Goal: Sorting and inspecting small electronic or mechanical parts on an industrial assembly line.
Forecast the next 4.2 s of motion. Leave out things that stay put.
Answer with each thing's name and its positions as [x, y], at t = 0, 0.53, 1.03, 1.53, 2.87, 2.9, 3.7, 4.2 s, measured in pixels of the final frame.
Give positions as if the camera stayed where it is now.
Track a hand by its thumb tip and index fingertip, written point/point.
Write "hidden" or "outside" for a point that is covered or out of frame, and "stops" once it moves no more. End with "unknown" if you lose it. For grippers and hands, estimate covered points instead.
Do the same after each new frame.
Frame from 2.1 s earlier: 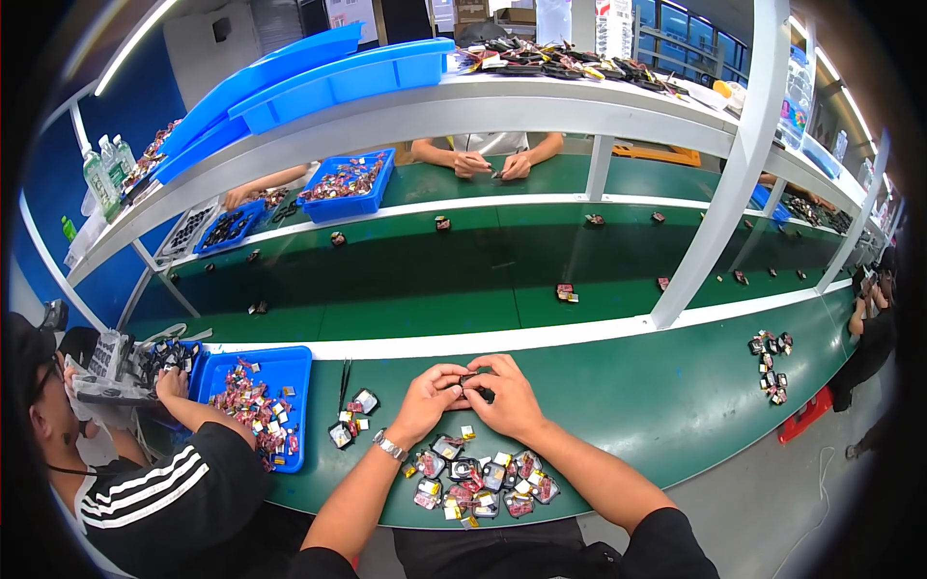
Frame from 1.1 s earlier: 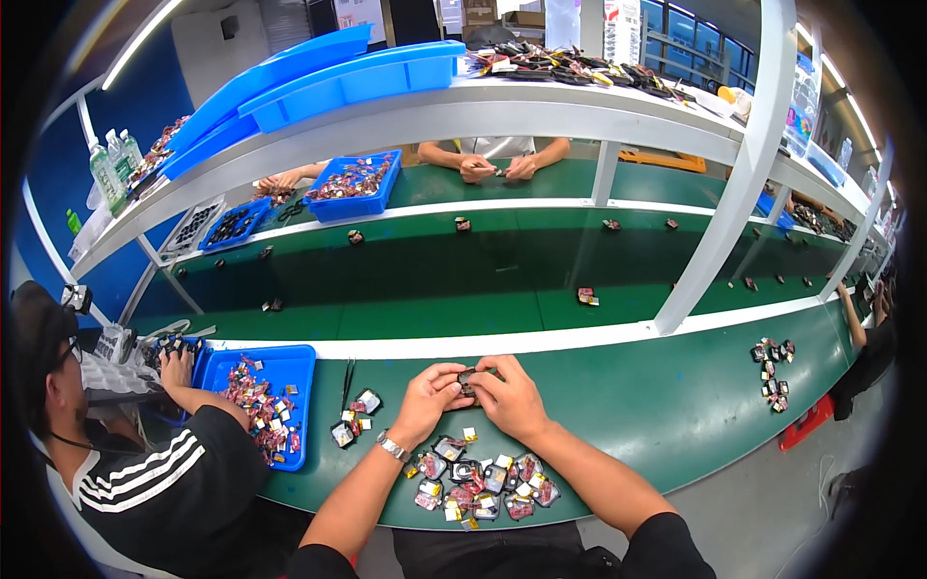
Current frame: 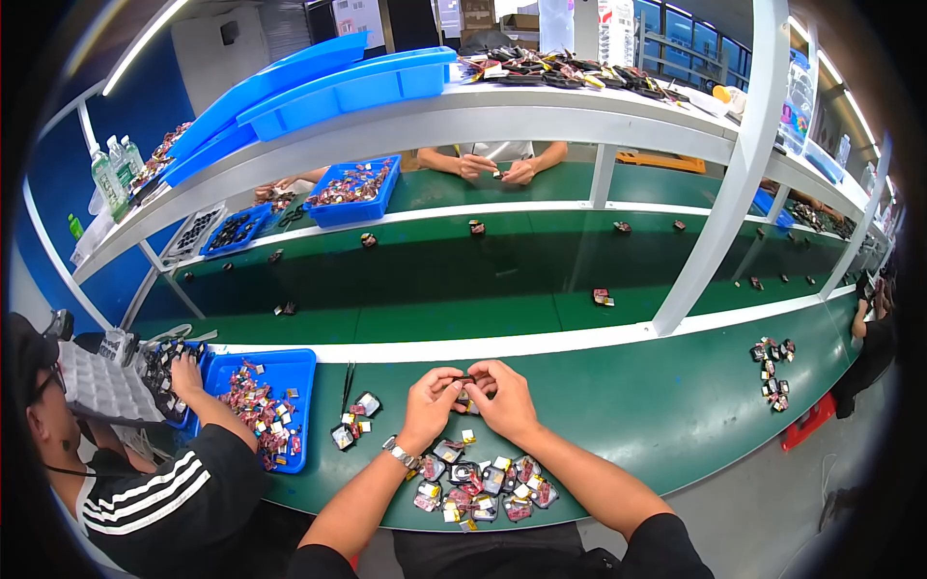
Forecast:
black casing with red circuit board: [465, 391] [492, 345] hidden hidden [588, 313] stops
black casing with red circuit board: [287, 308] [287, 308] [287, 308] [247, 317] [458, 389] [458, 388] [478, 391] [478, 390]
left hand: [460, 384]/[461, 374] [459, 380]/[459, 362] [467, 394]/[472, 389] [505, 404]/[506, 397] [464, 392]/[472, 377] stops
right hand: [469, 385]/[473, 377] [493, 333]/[500, 326] [413, 300]/[415, 287] [321, 316]/[327, 290] [478, 401]/[476, 394] stops

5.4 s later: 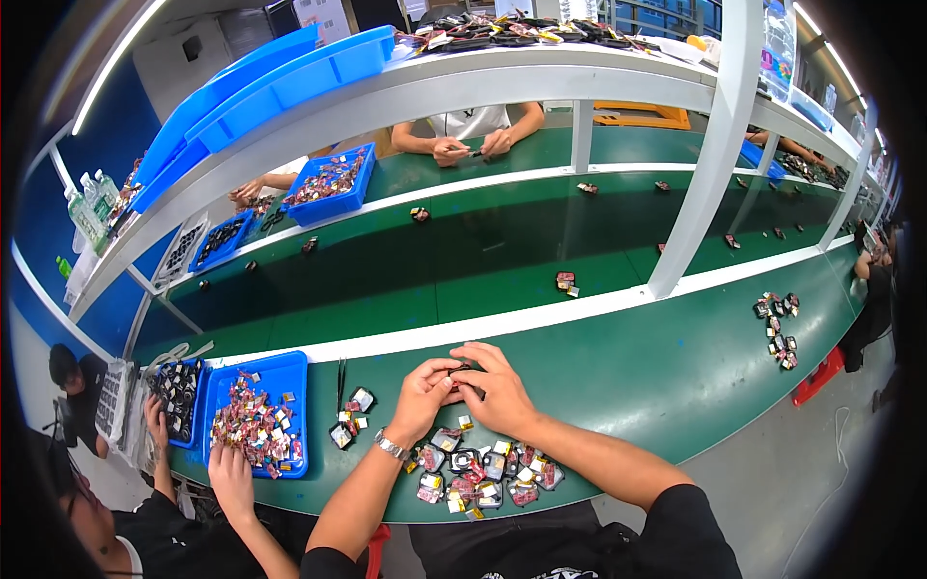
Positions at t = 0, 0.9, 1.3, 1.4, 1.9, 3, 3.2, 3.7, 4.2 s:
black casing with red circuit board: [459, 376] [460, 374] [461, 363] [457, 354] [511, 281] stops
black casing with red circuit board: [362, 400] [362, 400] [362, 400] [362, 400] [362, 400] [466, 390] [456, 383] [461, 389] [458, 380]
left hand: [450, 377]/[457, 362] [453, 373]/[459, 359] [449, 367]/[452, 348] [439, 361]/[438, 340] [461, 385]/[466, 381] [458, 379]/[466, 356] [449, 375]/[458, 361] [454, 392]/[466, 377] [459, 389]/[465, 365]
right hand: [464, 386]/[455, 374] [468, 380]/[464, 370] [461, 361]/[458, 346] [454, 345]/[453, 331] [406, 325]/[404, 312] [480, 381]/[469, 365] [478, 400]/[466, 389] [474, 408]/[470, 399] [471, 385]/[468, 379]

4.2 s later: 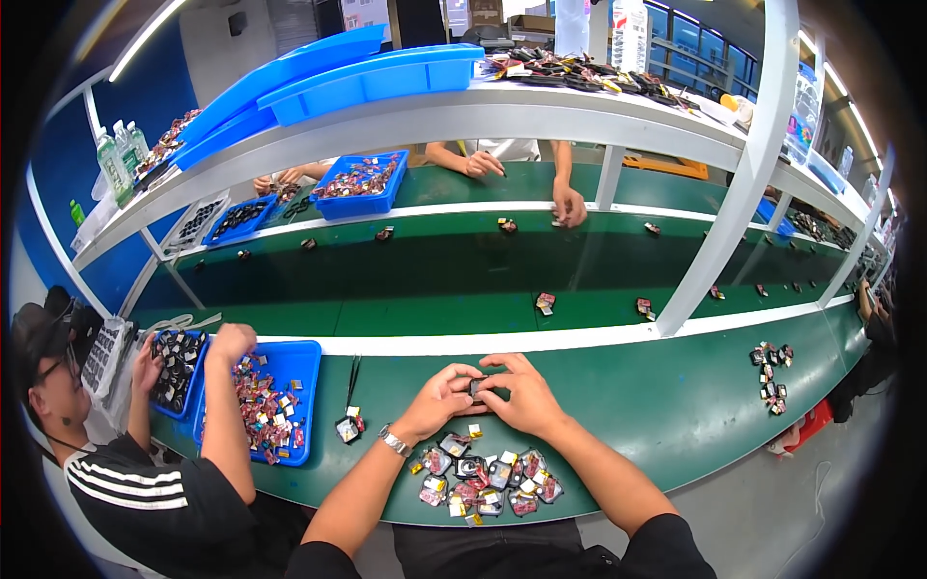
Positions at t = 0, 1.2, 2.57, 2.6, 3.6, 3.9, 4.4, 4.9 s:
black casing with red circuit board: [477, 388] [477, 384] [475, 380] [474, 380] [460, 349] [508, 292] [532, 297] [532, 297]
black casing with silver panel: [348, 430] [348, 430] [348, 430] [348, 430] [348, 430] [348, 430] [406, 402] [475, 367]
left hand: [471, 398]/[480, 376] [469, 387]/[474, 375] [466, 382]/[472, 368] [466, 382]/[472, 368] [451, 365]/[454, 346] [485, 388]/[492, 384] [493, 399]/[497, 393] [460, 372]/[470, 360]
right hand: [484, 395]/[482, 390] [478, 396]/[475, 386] [484, 391]/[480, 381] [483, 392]/[480, 381] [477, 352]/[472, 336] [507, 298]/[508, 285] [352, 428]/[342, 424] [480, 362]/[483, 360]

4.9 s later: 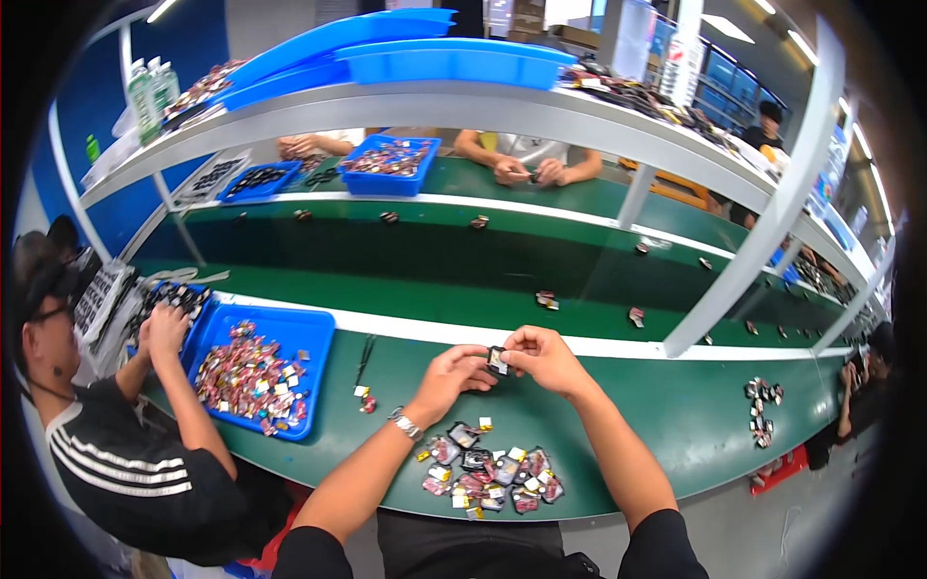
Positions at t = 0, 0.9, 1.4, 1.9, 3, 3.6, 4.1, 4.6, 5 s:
black casing with silver panel: [497, 360] [494, 378] [482, 357] [487, 366] [491, 375] [495, 375] [487, 369] [473, 366] [483, 382]
small red circuit board with battery: [365, 398] [370, 403] [537, 365] [503, 394] [491, 386] hidden hidden hidden hidden
left hand: [476, 364]/[486, 354] [490, 376]/[498, 362] [472, 368]/[478, 344] [474, 371]/[479, 348] [482, 379]/[493, 364] [481, 380]/[490, 365] [471, 373]/[477, 357] stops
right hand: [500, 357]/[502, 356] [370, 397]/[368, 389] [540, 355]/[532, 352] [502, 383]/[500, 376] [496, 387]/[494, 380] [495, 387]/[503, 379] [495, 384]/[508, 352] [488, 393]/[493, 353] [492, 391]/[489, 381]

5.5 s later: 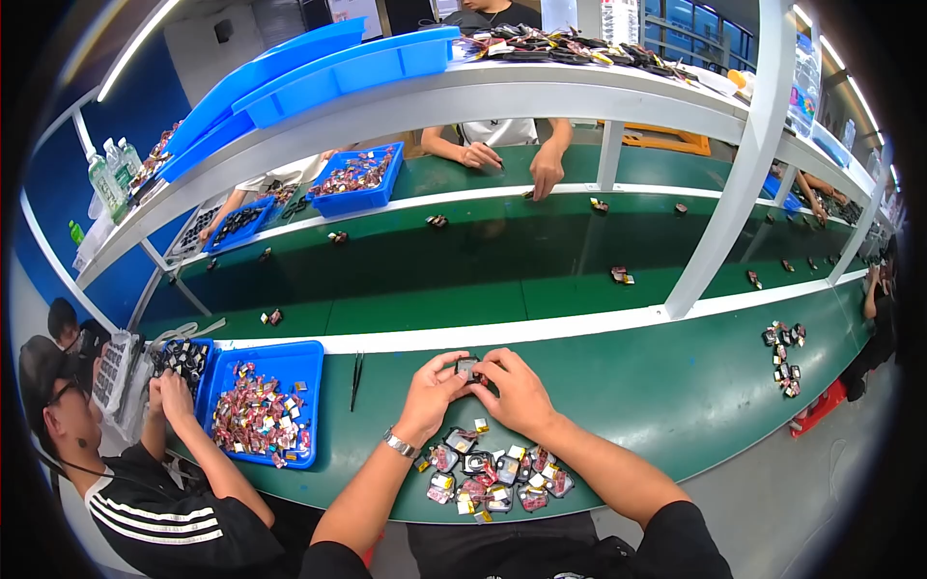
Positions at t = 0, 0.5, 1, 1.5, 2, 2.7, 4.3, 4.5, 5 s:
right hand: [479, 387]/[478, 370] [490, 376]/[484, 363] [499, 386]/[488, 379] [490, 390]/[487, 385] [489, 386]/[488, 378] stops

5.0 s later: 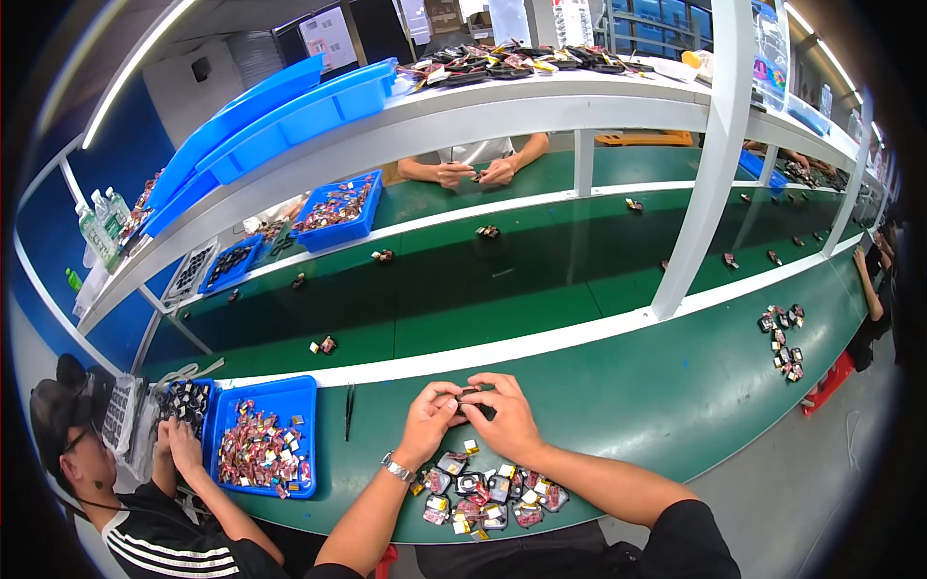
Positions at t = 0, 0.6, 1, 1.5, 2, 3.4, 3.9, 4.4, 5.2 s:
black casing with silver panel: [463, 401] [459, 398] [462, 398] [459, 396] [457, 398] [456, 395] [449, 389] [465, 357] [488, 310]
black casing with red circuit board: [326, 345] [326, 345] [326, 345] [326, 345] [326, 345] [326, 345] [326, 345] [326, 345] [400, 418]
left hand: [453, 401]/[456, 391] [444, 402]/[450, 389] [445, 402]/[452, 389] [451, 396]/[455, 381] [458, 398]/[462, 384] [452, 397]/[455, 383] [447, 393]/[450, 378] [414, 377]/[415, 370] [451, 391]/[467, 389]
right hand: [469, 407]/[467, 399] [463, 412]/[457, 401] [462, 413]/[456, 400] [470, 402]/[465, 393] [472, 404]/[469, 394] [465, 400]/[470, 395] [458, 406]/[459, 384] [465, 320]/[473, 297] [470, 405]/[448, 367]

